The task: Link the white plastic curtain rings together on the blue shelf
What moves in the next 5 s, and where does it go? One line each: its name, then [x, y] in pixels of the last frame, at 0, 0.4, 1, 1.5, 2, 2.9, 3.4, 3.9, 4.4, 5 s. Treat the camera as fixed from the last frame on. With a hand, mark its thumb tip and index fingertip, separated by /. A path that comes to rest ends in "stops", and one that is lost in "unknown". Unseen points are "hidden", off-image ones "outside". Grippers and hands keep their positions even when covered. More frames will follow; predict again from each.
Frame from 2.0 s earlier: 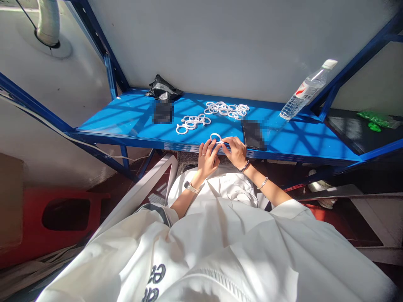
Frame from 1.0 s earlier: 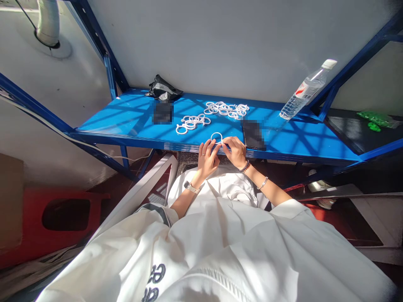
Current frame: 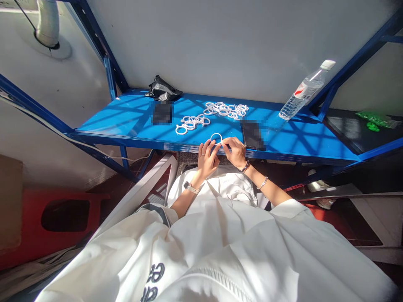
white plastic curtain ring: [216, 138] [216, 139] [213, 136] [194, 129] stops
white plastic curtain ring: hidden hidden hidden hidden [238, 111] [221, 146] [219, 144] [225, 145] [223, 146] [222, 147]
left hand: [214, 156]/[220, 145] [214, 156]/[220, 145] [215, 154]/[217, 142] [204, 141]/[201, 130] [203, 137]/[200, 127] [219, 148]/[223, 147] [220, 135]/[216, 152] [223, 141]/[220, 158] [220, 146]/[222, 160] [218, 147]/[219, 163]
right hand: [222, 143]/[221, 145] [222, 144]/[221, 145] [222, 144]/[218, 141] [236, 122]/[233, 121] [238, 116]/[238, 120] [224, 149]/[223, 151] [226, 147]/[217, 139] [220, 149]/[218, 140] [216, 149]/[220, 141] [215, 149]/[220, 141]

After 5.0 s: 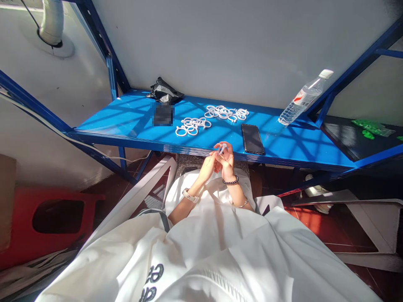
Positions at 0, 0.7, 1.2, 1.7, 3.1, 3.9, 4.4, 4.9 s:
left hand: [218, 151]/[219, 166] [220, 154]/[214, 144] [224, 153]/[220, 144] [224, 148]/[222, 144] [240, 166]/[240, 171] [234, 161]/[242, 169] [240, 166]/[242, 173] unknown
right hand: [215, 152]/[221, 144] [215, 156]/[221, 146] [215, 160]/[215, 144] [213, 157]/[215, 142] [222, 154]/[222, 148] [222, 148]/[218, 151] [223, 149]/[219, 155] [224, 149]/[220, 155]

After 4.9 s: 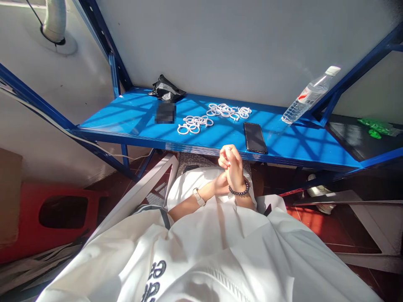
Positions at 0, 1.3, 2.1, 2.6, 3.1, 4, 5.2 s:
white plastic curtain ring: hidden hidden [230, 153] [224, 158] [228, 153] [219, 152] [217, 154]
right hand: [226, 148]/[221, 154] [226, 147]/[220, 155] [237, 140]/[229, 150] [230, 139]/[225, 152] [236, 141]/[230, 148] [231, 150]/[224, 150] [227, 155]/[228, 154]

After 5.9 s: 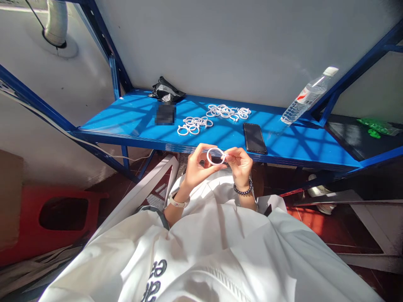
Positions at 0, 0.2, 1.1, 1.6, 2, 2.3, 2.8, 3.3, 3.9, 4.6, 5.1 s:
left hand: [229, 167]/[215, 152] [227, 164]/[214, 155] [224, 158]/[210, 156] [223, 154]/[221, 148] [221, 153]/[220, 146] [222, 155]/[219, 147] [223, 156]/[220, 144] [229, 164]/[222, 147] [225, 165]/[223, 150] [224, 162]/[223, 150] [224, 157]/[218, 144]
right hand: [226, 155]/[226, 157] [226, 155]/[224, 154] [225, 155]/[223, 158] [229, 150]/[230, 154] [230, 150]/[228, 151] [230, 150]/[227, 150] [230, 150]/[228, 150] [233, 152]/[232, 152] [234, 156]/[236, 159] [235, 155]/[234, 158] [230, 147]/[227, 146]

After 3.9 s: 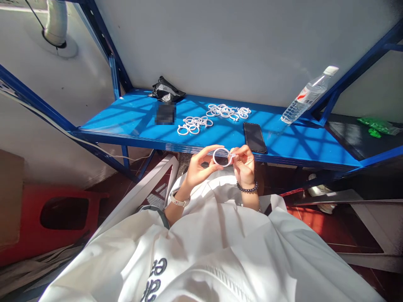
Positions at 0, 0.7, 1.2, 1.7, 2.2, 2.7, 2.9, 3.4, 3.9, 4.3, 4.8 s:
white plastic curtain ring: [222, 157] [220, 156] [219, 149] [190, 124] hidden hidden hidden hidden hidden hidden hidden
white plastic curtain ring: hidden hidden hidden hidden [233, 117] [221, 131] [220, 133] [220, 136] [219, 137] stops
left hand: [225, 164]/[223, 150] [224, 162]/[223, 150] [224, 157]/[218, 144] [197, 124]/[189, 112] [198, 125]/[193, 119] [208, 133]/[211, 126] [219, 142]/[224, 135] [220, 147]/[224, 139] [217, 153]/[223, 142] stops
right hand: [234, 155]/[236, 158] [235, 154]/[235, 158] [231, 146]/[227, 146] [226, 134]/[224, 133] [223, 125]/[227, 119] [220, 144]/[217, 137] [222, 145]/[218, 140] [229, 145]/[225, 139] [227, 146]/[223, 140] [225, 147]/[222, 142] [227, 146]/[221, 145]

